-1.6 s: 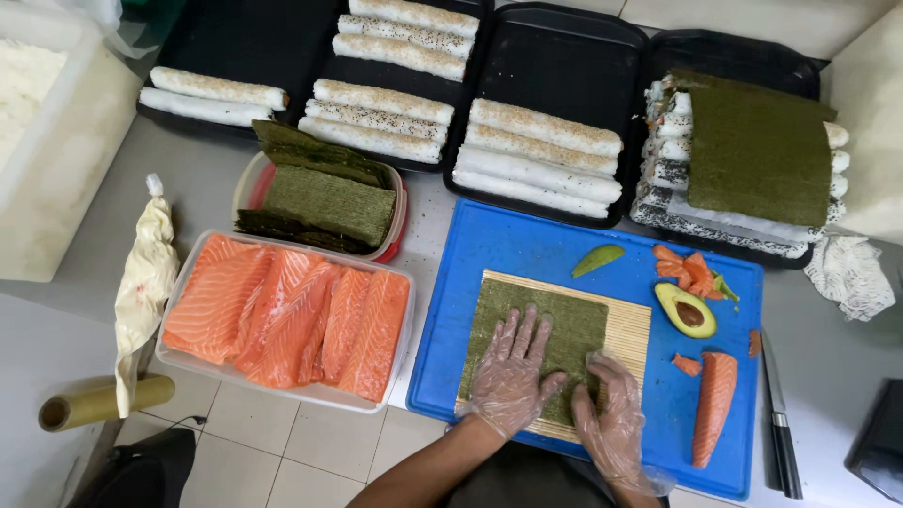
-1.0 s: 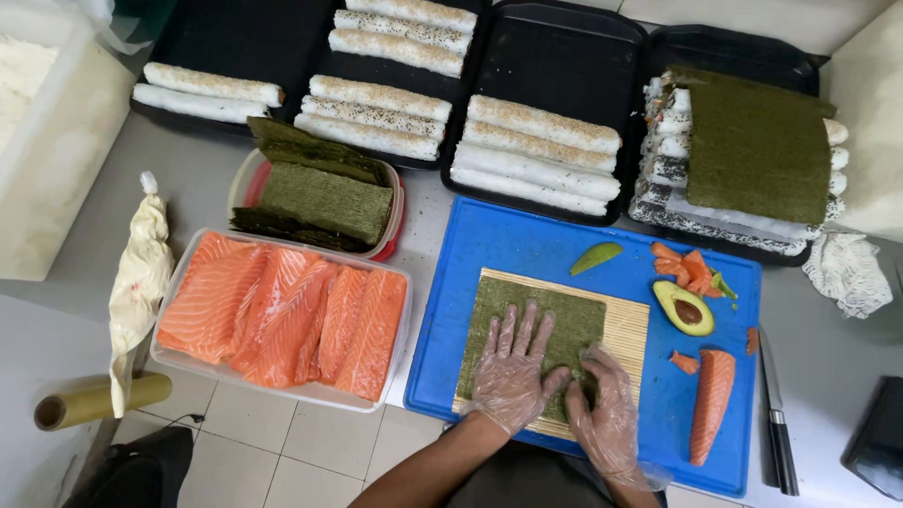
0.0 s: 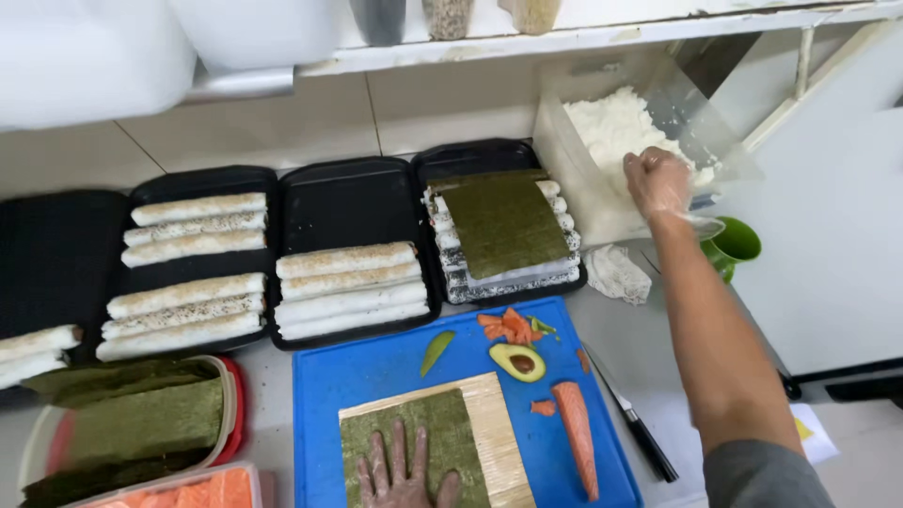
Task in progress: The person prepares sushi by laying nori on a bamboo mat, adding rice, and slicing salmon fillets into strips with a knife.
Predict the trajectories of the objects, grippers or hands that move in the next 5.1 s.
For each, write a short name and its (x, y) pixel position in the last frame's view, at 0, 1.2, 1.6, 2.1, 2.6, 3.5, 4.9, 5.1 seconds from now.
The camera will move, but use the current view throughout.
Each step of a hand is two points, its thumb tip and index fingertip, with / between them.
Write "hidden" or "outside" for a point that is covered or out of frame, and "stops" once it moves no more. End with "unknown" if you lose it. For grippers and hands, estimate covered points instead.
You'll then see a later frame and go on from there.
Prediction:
right hand: (633, 159)/(635, 182) (622, 194)/(597, 184) (629, 152)/(614, 156) (487, 458)/(478, 447) (481, 501)/(483, 491) (487, 483)/(515, 482) (497, 478)/(500, 474) (481, 493)/(476, 485)

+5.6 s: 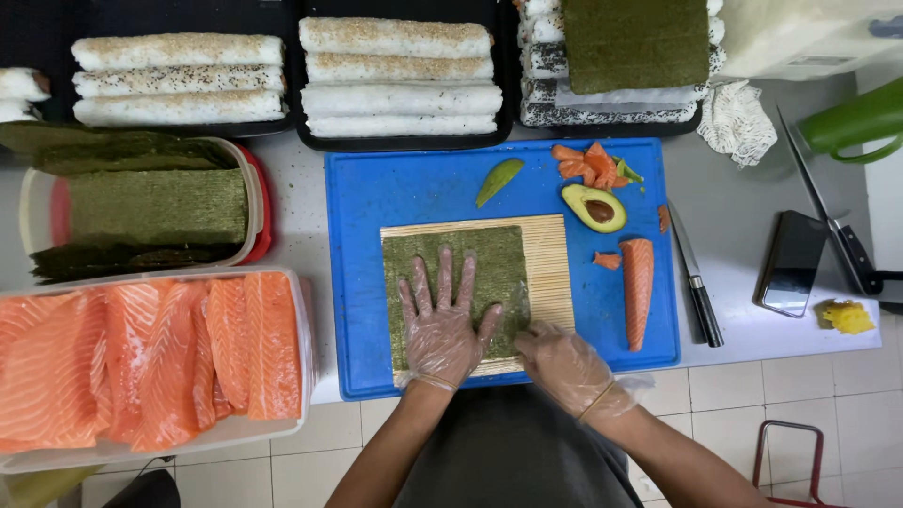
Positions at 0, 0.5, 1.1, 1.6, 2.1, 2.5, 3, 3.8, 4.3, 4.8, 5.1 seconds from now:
small nori strip: hidden hidden hidden hidden hidden hidden hidden hidden (116, 149) (128, 124) (125, 126)
left hand: (501, 312)/(469, 259) (504, 315)/(470, 258) (503, 314)/(467, 259) (503, 313)/(468, 257) (504, 313)/(469, 259) (503, 312)/(469, 259) (501, 314)/(467, 261) (460, 344)/(461, 329) (70, 171)/(21, 119) (33, 137)/(23, 154) (28, 121)/(44, 129)
right hand: (522, 352)/(525, 353) (520, 289)/(526, 278) (513, 243)/(546, 249) (514, 259)/(544, 256) (521, 289)/(526, 273) (526, 294)/(535, 290) (509, 243)/(537, 248) (547, 245)/(550, 283) (532, 252)/(545, 280) (533, 249)/(547, 273) (533, 249)/(546, 271)

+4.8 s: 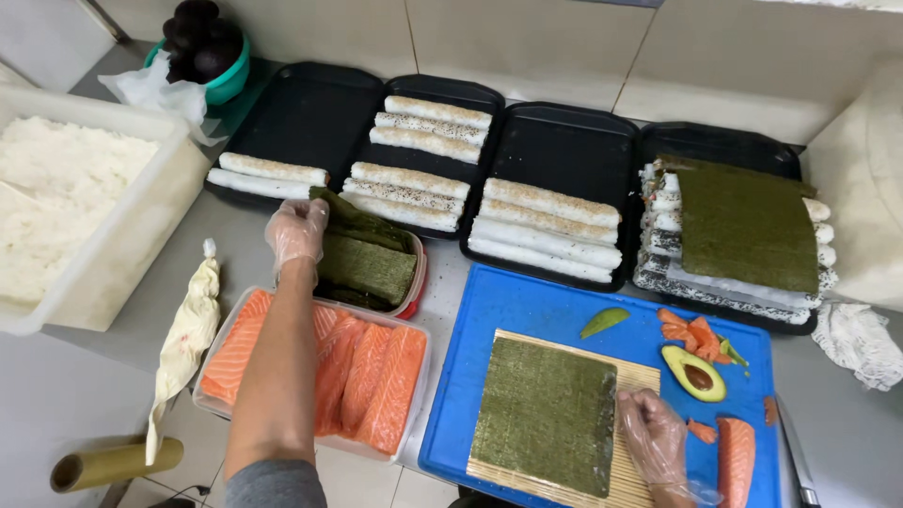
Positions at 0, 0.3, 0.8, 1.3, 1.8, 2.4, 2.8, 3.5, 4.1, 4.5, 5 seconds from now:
large square nori sheet: (546, 413) (546, 413) (546, 413) (546, 413) (546, 413) (546, 413) (544, 416) (568, 379) (542, 268) (570, 267) (570, 267)
small nori strip: (358, 216) (361, 217) (372, 225) (365, 224) (463, 251) (540, 315) (518, 279) stops
slim black-handled knife with a metal collar: (806, 488) (806, 488) (806, 488) (806, 488) (806, 488) (806, 488) (806, 488) (806, 488) (806, 488) (806, 488) outside
left hand: (309, 210)/(300, 217) (320, 201)/(319, 207) (343, 213)/(341, 199) (338, 214)/(349, 211) (431, 268)/(430, 260) (502, 330)/(507, 318) (521, 365)/(496, 319) (521, 353)/(515, 341) (499, 237)/(493, 231) (562, 304)/(557, 298) (704, 448)/(731, 430)
right hand: (625, 396)/(635, 425) (624, 398)/(635, 424) (624, 399)/(631, 423) (622, 399)/(626, 420) (621, 393)/(620, 398) (626, 433)/(625, 429) (597, 453)/(619, 417) (633, 464)/(648, 439) outside outside outside

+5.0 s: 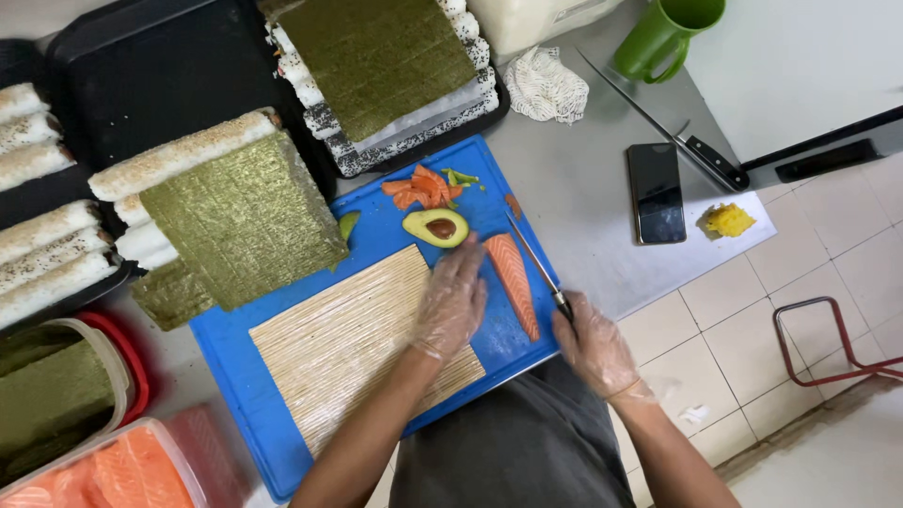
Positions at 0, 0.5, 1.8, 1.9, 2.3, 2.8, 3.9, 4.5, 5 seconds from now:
slim black-handled knife with a metal collar: (555, 291) (534, 305) (533, 302) (535, 305) (526, 293) (540, 307) (552, 341) (576, 395) (578, 348)
left hand: (484, 279)/(492, 248) (496, 274)/(490, 242) (504, 269)/(507, 264) (499, 269)/(506, 265) (508, 275)/(504, 263) (503, 284)/(505, 265) (533, 334)/(541, 250) (527, 328)/(543, 260) (517, 334)/(534, 324)
right hand: (554, 317)/(557, 293) (541, 338)/(533, 294) (540, 344)/(533, 299) (543, 346)/(537, 302) (534, 332)/(527, 292) (549, 354)/(540, 305) (557, 383)/(552, 340) (578, 438)/(579, 399) (580, 389)/(586, 353)

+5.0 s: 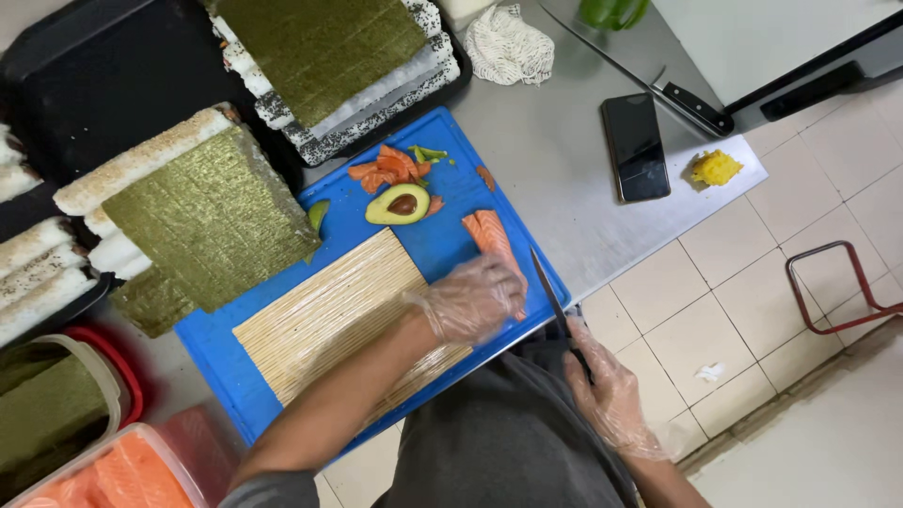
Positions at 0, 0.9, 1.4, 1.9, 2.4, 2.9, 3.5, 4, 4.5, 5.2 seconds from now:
slim black-handled knife with a metal collar: (560, 317) (507, 308) (525, 271) (525, 269) (523, 265) (516, 254) (522, 265) (525, 284) (554, 334) (526, 314)
left hand: (502, 310)/(519, 298) (456, 247)/(451, 242) (472, 232)/(473, 211) (481, 241)/(485, 210) (493, 235)/(498, 233) (492, 236)/(499, 231) (491, 245)/(498, 234) (511, 270)/(510, 261) (505, 276)/(508, 250) (484, 340)/(494, 308)
right hand: (569, 359)/(572, 322) (491, 335)/(511, 287) (531, 306)/(526, 267) (527, 307)/(520, 266) (530, 304)/(520, 263) (528, 287)/(512, 250) (532, 303)/(519, 264) (533, 321)/(522, 285) (563, 375)/(562, 334) (529, 342)/(529, 302)

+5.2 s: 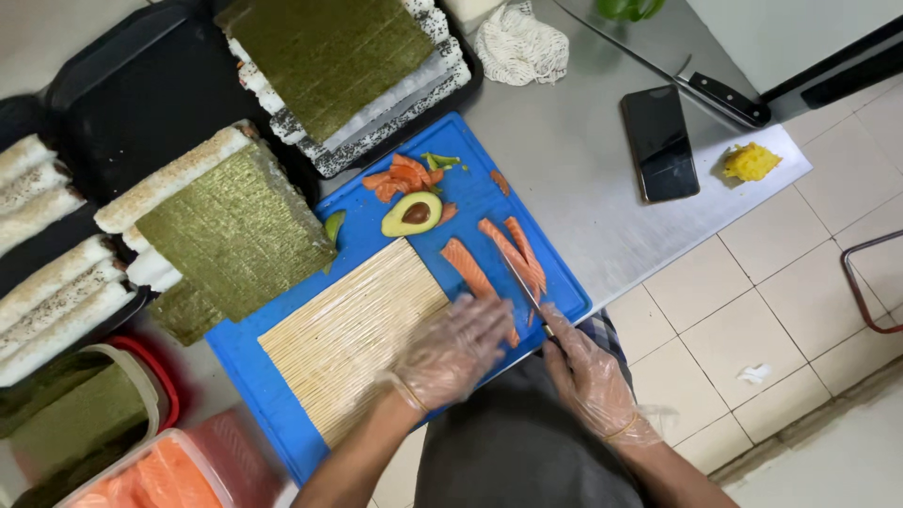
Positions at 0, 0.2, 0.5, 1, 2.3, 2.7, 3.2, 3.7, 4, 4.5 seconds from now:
slim black-handled knife with a metal collar: (543, 320) (543, 320) (522, 315) (502, 301) (527, 340) (524, 341) (519, 342) (525, 348) (536, 369) (513, 407)
left hand: (501, 347)/(510, 314) (501, 362)/(511, 320) (463, 285)/(465, 245) (441, 243)/(445, 225) (484, 310)/(490, 284) (485, 306)/(490, 283) (485, 307)/(487, 287) (487, 310)/(487, 280) (490, 315)/(490, 278) (461, 344)/(450, 337)
right hand: (547, 349)/(546, 308) (546, 346)/(545, 306) (534, 349)/(526, 309) (518, 338)/(506, 297) (545, 383)/(532, 335) (541, 382)/(527, 335) (534, 383)/(520, 336) (537, 390)/(527, 345) (552, 416)/(543, 371) (521, 431)/(512, 385)

